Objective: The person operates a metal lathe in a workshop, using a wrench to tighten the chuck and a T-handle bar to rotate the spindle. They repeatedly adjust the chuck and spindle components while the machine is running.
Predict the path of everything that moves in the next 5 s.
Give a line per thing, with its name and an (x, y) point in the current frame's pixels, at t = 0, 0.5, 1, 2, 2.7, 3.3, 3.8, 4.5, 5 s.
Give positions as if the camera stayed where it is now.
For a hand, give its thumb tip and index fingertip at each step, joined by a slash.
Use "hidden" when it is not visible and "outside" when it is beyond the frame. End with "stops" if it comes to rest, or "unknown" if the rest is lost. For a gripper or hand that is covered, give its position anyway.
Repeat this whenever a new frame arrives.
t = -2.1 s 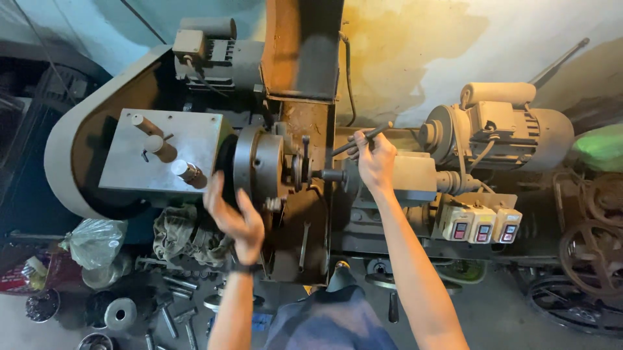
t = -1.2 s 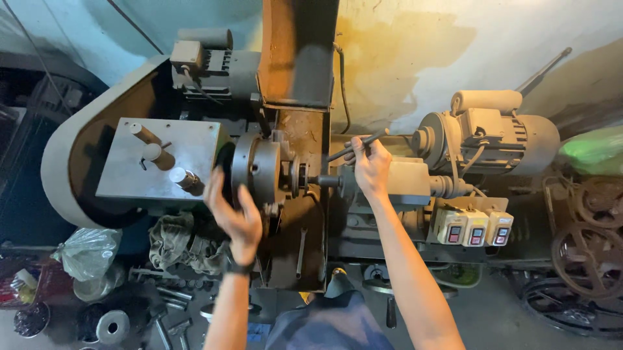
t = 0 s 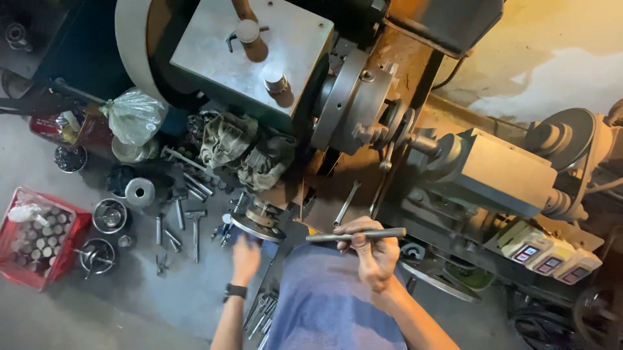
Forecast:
round metal lathe chuck: (352, 105) (352, 105) (352, 105) (352, 105) (352, 105) (352, 105) (352, 105) (368, 97) (392, 110)
steel T-handle bar: (356, 234) (330, 243) (328, 238) (328, 235) (329, 237) (331, 238) (331, 237) (378, 231) (368, 231)
metal lathe handwheel: (258, 227) (262, 230) (254, 229) (261, 229) (267, 232) (273, 232) (340, 267) stops
left hand: (254, 240)/(247, 232) (276, 251)/(274, 240) (250, 242)/(246, 241) (254, 219)/(232, 218) (243, 215)/(234, 219) (240, 210)/(244, 214) (225, 196)/(212, 214) (358, 74)/(345, 58) (342, 107)/(322, 79)
right hand: (359, 234)/(349, 231) (331, 242)/(322, 244) (327, 236)/(318, 238) (327, 234)/(319, 233) (327, 236)/(320, 236) (329, 237)/(320, 237) (329, 235)/(321, 234) (381, 228)/(371, 226) (369, 227)/(359, 227)

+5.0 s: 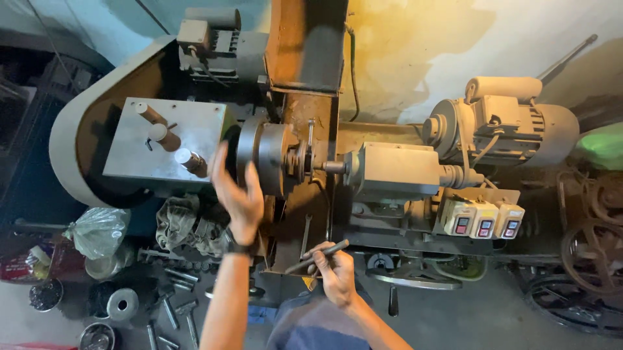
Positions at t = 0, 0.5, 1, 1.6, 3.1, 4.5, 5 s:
round metal lathe chuck: (263, 157) (258, 161) (245, 161) (245, 161) (245, 161) (245, 161) (268, 153)
steel T-handle bar: (317, 258) (313, 264) (299, 269) (287, 282) (279, 272) (310, 254) (326, 257)
metal lathe handwheel: (250, 292) (250, 292) (236, 290) (235, 296) (218, 294) (245, 293) (245, 293)
left hand: (250, 164)/(222, 149) (253, 201)/(231, 186) (260, 302)/(237, 297) (228, 301)/(229, 298) (221, 285)/(196, 291) (244, 243)/(236, 224) (259, 131)/(246, 122)
right hand: (316, 253)/(310, 257) (311, 261)/(306, 265) (295, 268)/(291, 270) (282, 283)/(280, 287) (274, 272)/(270, 275) (309, 251)/(303, 256) (325, 252)/(320, 257)

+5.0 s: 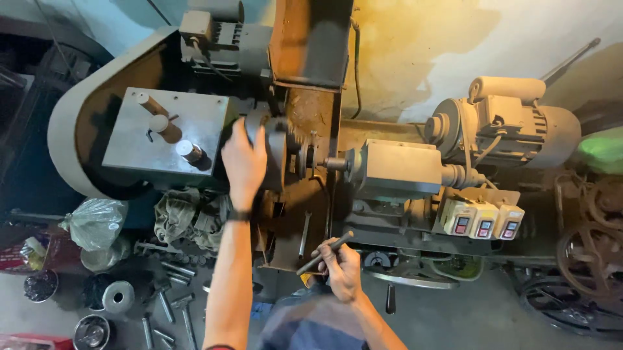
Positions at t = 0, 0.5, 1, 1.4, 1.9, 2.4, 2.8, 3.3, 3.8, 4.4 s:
open-end wrench: (305, 235) (305, 235) (305, 235) (303, 242) (317, 226) (319, 197) (322, 194) (319, 200) (319, 201) (325, 201)
left hand: (260, 128)/(248, 120) (255, 160)/(239, 144) (259, 196)/(237, 185) (253, 158)/(235, 142) (266, 120)/(250, 130) (267, 120)/(249, 119) (267, 120)/(248, 120) (264, 121)/(251, 122) (262, 139)/(245, 127) (256, 164)/(236, 148)
right hand: (325, 247)/(319, 253) (320, 246)/(316, 251) (316, 243)/(315, 237) (302, 227)/(309, 223) (315, 227)/(317, 225) (316, 194)/(317, 190) (320, 195)/(323, 189) (318, 196)/(318, 189) (318, 196)/(318, 192) (325, 198)/(325, 194)

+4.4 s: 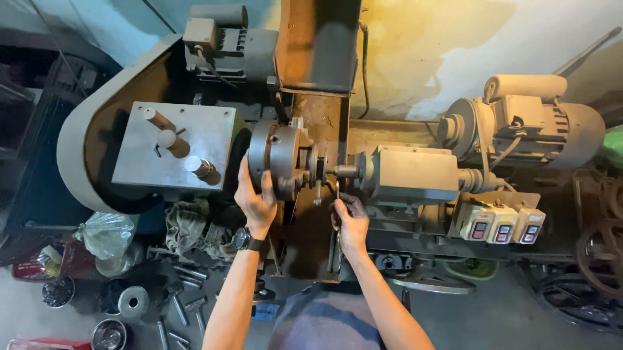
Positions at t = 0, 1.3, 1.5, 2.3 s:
left hand: (267, 171)/(246, 154) (266, 167)/(246, 151) (269, 195)/(243, 184) (271, 160)/(254, 144)

